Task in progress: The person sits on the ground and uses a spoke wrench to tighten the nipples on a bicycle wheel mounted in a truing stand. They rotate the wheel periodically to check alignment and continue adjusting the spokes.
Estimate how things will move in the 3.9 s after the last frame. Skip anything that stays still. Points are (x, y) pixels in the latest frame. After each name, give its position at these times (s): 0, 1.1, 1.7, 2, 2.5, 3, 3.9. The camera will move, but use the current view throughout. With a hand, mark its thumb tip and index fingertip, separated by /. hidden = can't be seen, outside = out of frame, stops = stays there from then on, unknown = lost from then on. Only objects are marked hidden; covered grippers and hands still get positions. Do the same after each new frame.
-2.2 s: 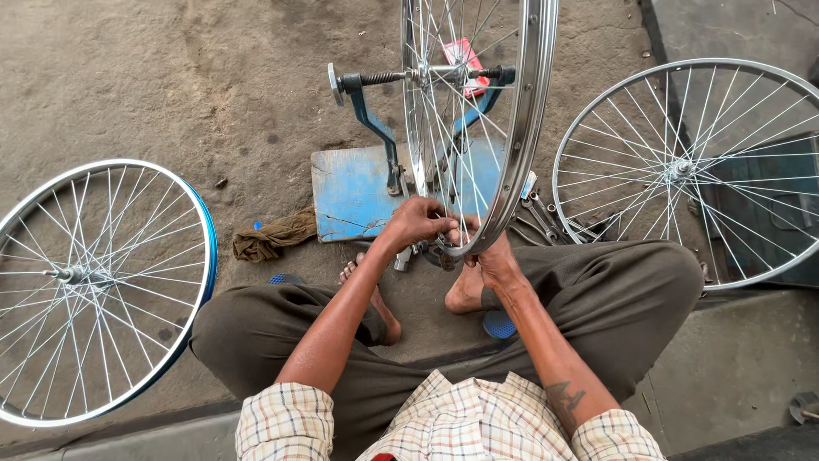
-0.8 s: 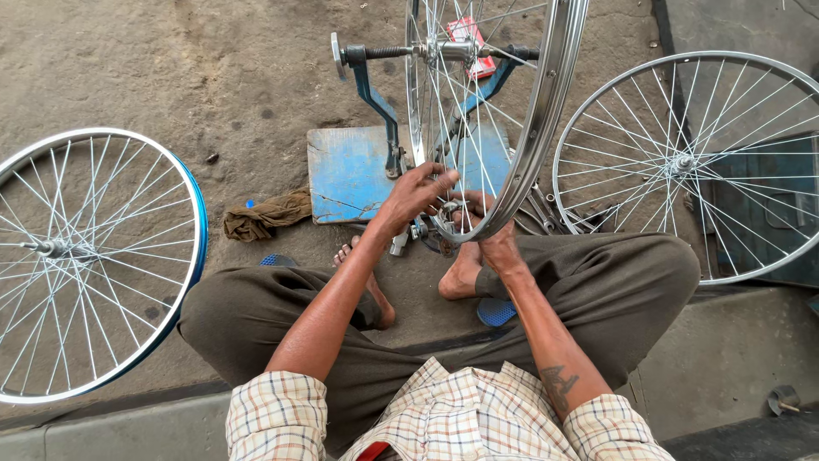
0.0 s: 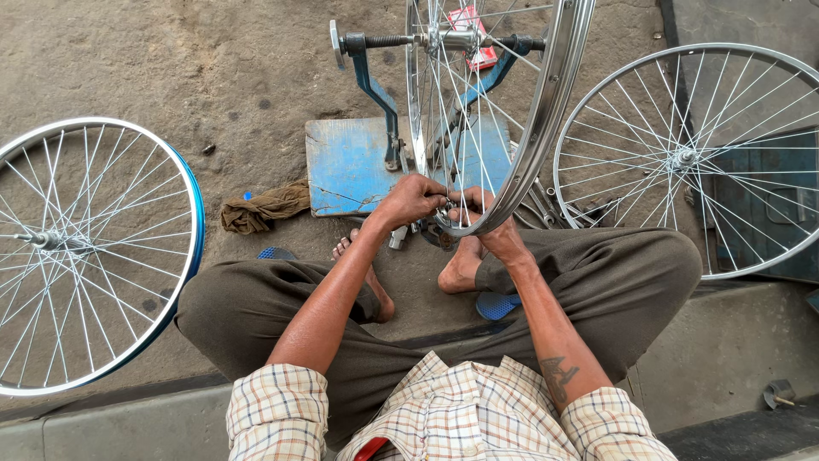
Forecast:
chrome spoked bicycle wheel: (486, 54) (490, 50) (492, 47) (492, 48) (490, 49) (483, 43) (446, 44)
small round metal spoke wrench: (454, 213) (463, 217) (470, 219) (461, 203) (457, 206) hidden hidden
left hand: (443, 201)/(447, 197) (471, 205)/(451, 194) (459, 168)/(457, 172) (461, 169)/(457, 176) (452, 183)/(452, 181) (459, 193)/(453, 183) (433, 175)/(431, 175)
right hand: (451, 214)/(452, 199) (461, 215)/(458, 209) (478, 225)/(475, 214) (466, 202)/(467, 190) (459, 209)/(461, 195) (463, 206)/(456, 200) (466, 210)/(456, 204)

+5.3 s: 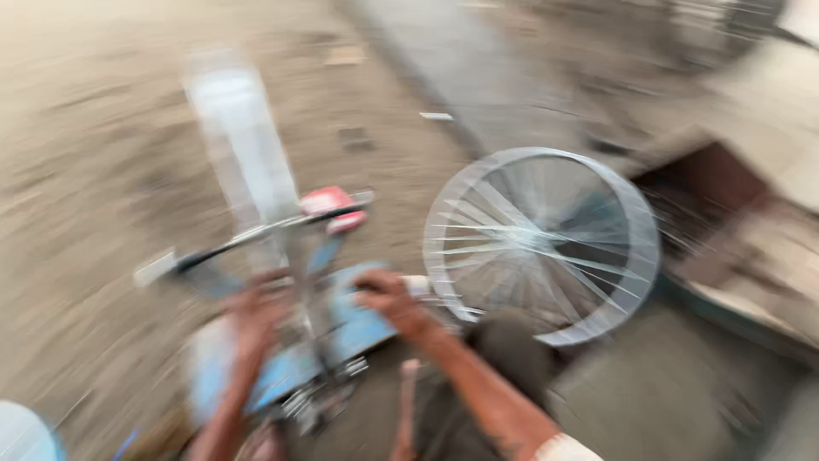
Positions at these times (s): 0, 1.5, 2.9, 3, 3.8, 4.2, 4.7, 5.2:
chrome spoked bicycle wheel: (275, 224) (276, 228) (259, 226) (256, 226) (266, 219) (272, 223) (294, 226) (303, 222)
left hand: (317, 285)/(309, 268) (265, 302)/(249, 280) (269, 318)/(256, 299) (268, 319)/(256, 301) (278, 333)/(268, 312) (284, 335)/(272, 315) (296, 341)/(291, 334) (304, 337)/(292, 329)
right hand: (354, 300)/(348, 289) (319, 336)/(307, 322) (303, 366)/(287, 354) (303, 368)/(288, 352) (304, 367)/(292, 348) (301, 374)/(287, 353) (316, 366)/(321, 364) (339, 339)/(337, 341)

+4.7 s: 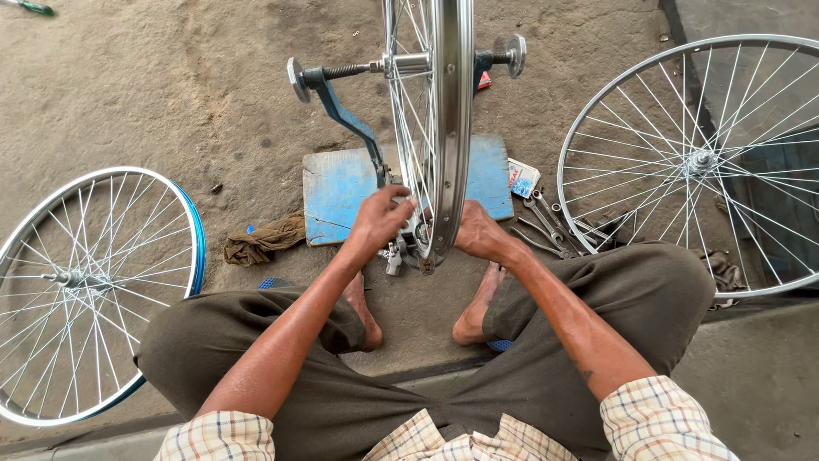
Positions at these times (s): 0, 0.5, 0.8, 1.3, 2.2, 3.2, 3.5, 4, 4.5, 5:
chrome spoked bicycle wheel: (430, 74) (440, 70) (447, 65) (436, 74) (423, 87) (395, 88) (394, 89) (394, 88) (399, 87) (386, 89)
left hand: (413, 203)/(409, 195) (422, 200)/(410, 190) (436, 212)/(429, 197) (383, 116)/(384, 100) (386, 211)/(385, 205) (331, 143)/(362, 147) (339, 147)/(365, 152) (343, 159)/(366, 161) (377, 189)/(372, 182) (407, 241)/(396, 251)
right hand: (429, 231)/(433, 231) (456, 210)/(454, 212) (477, 188)/(469, 179) (511, 161)/(508, 163) (468, 212)/(463, 205) (427, 257)/(424, 243) (426, 243)/(426, 256) (423, 243)/(420, 252) (420, 246)/(417, 248) (437, 214)/(435, 211)

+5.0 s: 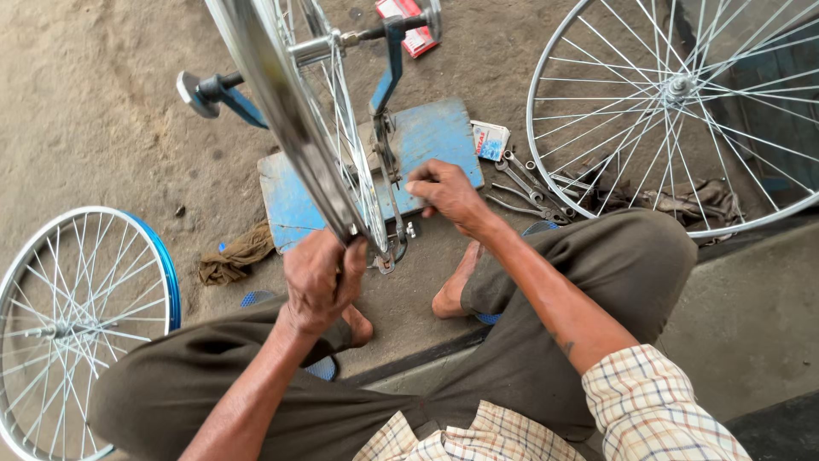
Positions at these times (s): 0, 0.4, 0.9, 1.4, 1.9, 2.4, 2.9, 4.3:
chrome spoked bicycle wheel: (297, 74) (302, 76) (305, 73) (305, 69) (307, 64) (284, 69) (326, 73) (333, 78)
small round metal spoke wrench: hidden (389, 201) (382, 201) (380, 201) (382, 207) (371, 222) (397, 211) (396, 213)
left hand: (364, 242)/(360, 250) (324, 204)/(332, 208) (369, 196)/(370, 187) (359, 200)/(358, 182) (358, 204)/(363, 202) (358, 220)/(359, 211) (383, 227)/(384, 223) (390, 214)/(382, 210)
right hand: (412, 188)/(411, 184) (395, 201)/(383, 185) (388, 204)/(375, 192) (387, 203)/(379, 186) (385, 219)/(377, 190) (375, 221)/(374, 210) (393, 208)/(389, 205) (402, 223)/(382, 208)

